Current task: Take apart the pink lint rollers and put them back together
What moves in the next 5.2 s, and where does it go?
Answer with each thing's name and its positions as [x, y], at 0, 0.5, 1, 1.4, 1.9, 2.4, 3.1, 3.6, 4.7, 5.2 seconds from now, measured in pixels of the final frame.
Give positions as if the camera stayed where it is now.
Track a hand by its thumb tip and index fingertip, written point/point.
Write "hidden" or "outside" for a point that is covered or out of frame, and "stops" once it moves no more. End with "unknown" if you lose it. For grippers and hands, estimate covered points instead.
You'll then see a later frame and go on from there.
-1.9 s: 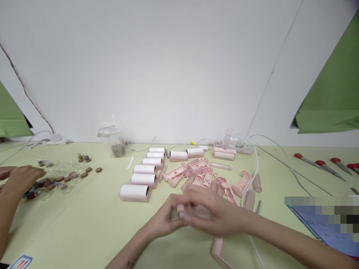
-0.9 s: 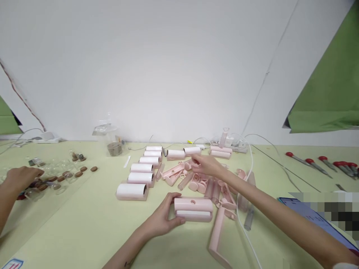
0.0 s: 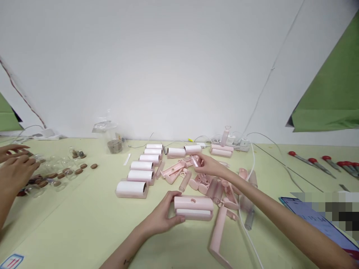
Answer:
pink lint roller head with roll and cover: [194, 208] [193, 208] [192, 210] [185, 223] [191, 228] [192, 226] [190, 227] [190, 226] [188, 211] [187, 211]
translucent pink handle tube: [196, 161] [196, 187] [195, 193] [185, 205] [186, 201] [184, 202] [185, 202] [184, 201] [186, 188] hidden
left hand: [182, 220]/[181, 195] [183, 219]/[182, 194] [184, 222]/[181, 199] [173, 242]/[167, 199] [205, 199]/[193, 208] [201, 201]/[187, 209] [201, 202]/[187, 208] [201, 201]/[187, 208] [192, 195]/[190, 194] [192, 195]/[192, 192]
right hand: [197, 170]/[190, 156] [200, 195]/[192, 172] [198, 197]/[190, 191] [192, 171]/[184, 162] [180, 165]/[177, 160] [201, 170]/[198, 167] [180, 176]/[183, 172] [180, 173]/[182, 171] [184, 181]/[177, 182] [176, 179]/[165, 184]

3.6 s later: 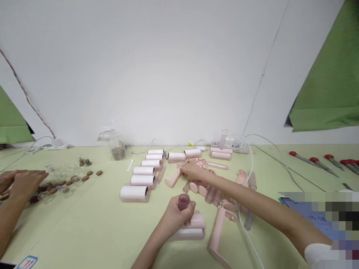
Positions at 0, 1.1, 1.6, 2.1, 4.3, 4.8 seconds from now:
pink lint roller head with roll and cover: [190, 226] [189, 213] [188, 213] [187, 214] [222, 157] [222, 157]
translucent pink handle tube: [183, 203] [186, 190] hidden hidden [223, 143] [223, 143]
white lint roll: [134, 193] [134, 193] [134, 193] [134, 193] [137, 196] [191, 189]
translucent pink roller cover: [135, 200] [135, 200] [135, 200] [135, 200] [139, 201] [190, 187]
left hand: [199, 201]/[186, 209] [190, 197]/[189, 195] [192, 197]/[191, 194] [192, 198]/[191, 196] [136, 202]/[124, 194] [188, 169]/[186, 177]
right hand: [181, 176]/[183, 174] [181, 183]/[176, 184] [173, 181]/[164, 186] [177, 177]/[166, 185] unknown

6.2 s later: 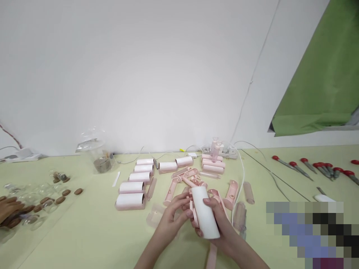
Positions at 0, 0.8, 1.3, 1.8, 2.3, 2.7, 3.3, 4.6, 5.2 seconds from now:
white lint roll: [205, 213] [195, 230] [192, 217] [182, 197] [153, 196] [162, 195] [181, 208] [178, 225] [188, 259]
pink roller frame: [190, 182] [190, 182] [190, 182] [190, 182] [187, 180] [196, 172] [194, 202] [190, 222] [206, 255]
left hand: [191, 210]/[194, 201] [180, 214]/[183, 199] [181, 224]/[177, 203] [158, 184]/[174, 177] [139, 185]/[151, 186] [151, 181]/[163, 182] [172, 186]/[186, 190] [194, 242]/[182, 215] outside/[189, 250]
right hand: [200, 198]/[192, 204] [192, 210]/[186, 218] [204, 199]/[191, 198] [190, 202]/[189, 192] [181, 180]/[184, 179] [194, 176]/[192, 172] [193, 194]/[185, 195] [185, 227]/[188, 220] outside/[210, 243]

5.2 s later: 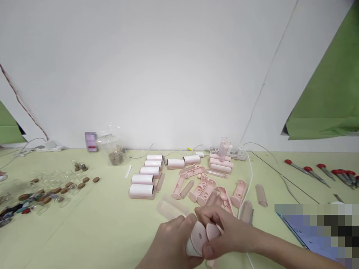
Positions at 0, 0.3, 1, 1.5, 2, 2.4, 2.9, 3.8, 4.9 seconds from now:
white lint roll: [195, 241] [197, 249] [184, 218] [182, 222] [200, 200] [180, 223] [179, 226] [184, 225] [185, 227]
translucent pink roller cover: [172, 208] [172, 208] [172, 208] [172, 208] [173, 213] [186, 232] stops
pink roller frame: [212, 238] [216, 246] [196, 221] [192, 221] [206, 190] [179, 213] [178, 217] [184, 215] [185, 216]
translucent pink handle tube: hidden hidden hidden hidden hidden hidden hidden [191, 193] [186, 203]
left hand: [197, 253]/[196, 234] [194, 263]/[198, 238] [198, 229]/[189, 202] [197, 219]/[190, 203] [165, 220]/[169, 192] [181, 236]/[171, 197] [179, 236]/[170, 199] [176, 230]/[174, 211] [176, 231]/[174, 206]
right hand: [207, 260]/[216, 228] outside/[222, 238] [199, 222]/[187, 205] [192, 211]/[185, 209] [202, 182]/[195, 180] [175, 219]/[175, 213] [175, 223]/[175, 216] [192, 193]/[193, 191] [186, 213]/[190, 206]

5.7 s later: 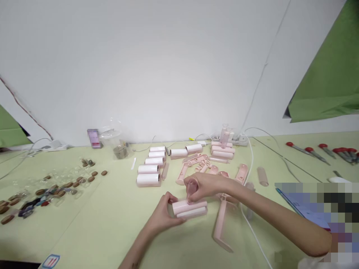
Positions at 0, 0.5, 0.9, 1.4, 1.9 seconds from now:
white lint roll: [191, 213] [193, 215] [194, 217] [199, 217] [210, 202]
translucent pink roller cover: [192, 217] [194, 219] [195, 221] [199, 221] [211, 206]
pink roller frame: [190, 205] [189, 222] [191, 210] [200, 209] [210, 196]
translucent pink handle tube: [191, 191] [192, 201] [191, 199] [191, 197] [200, 184]
left hand: [181, 218]/[176, 202] [197, 235]/[183, 230] [185, 228]/[175, 186] [202, 190]/[194, 201] [210, 180]/[205, 189]
right hand: [193, 201]/[196, 192] [188, 206]/[196, 203] [215, 160]/[212, 161] [193, 168]/[195, 166] [206, 162]/[206, 162]

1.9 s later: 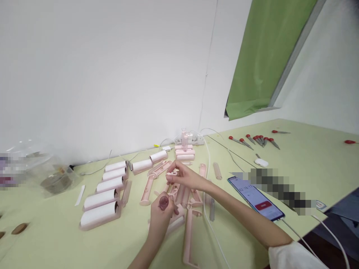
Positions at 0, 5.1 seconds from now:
white lint roll: [176, 224] [197, 161]
pink roller frame: [175, 215] [196, 154]
translucent pink handle tube: [164, 203] [195, 144]
small pink handle cap: [173, 175] [194, 134]
right hand: [167, 176]/[168, 175] [191, 138]/[190, 136]

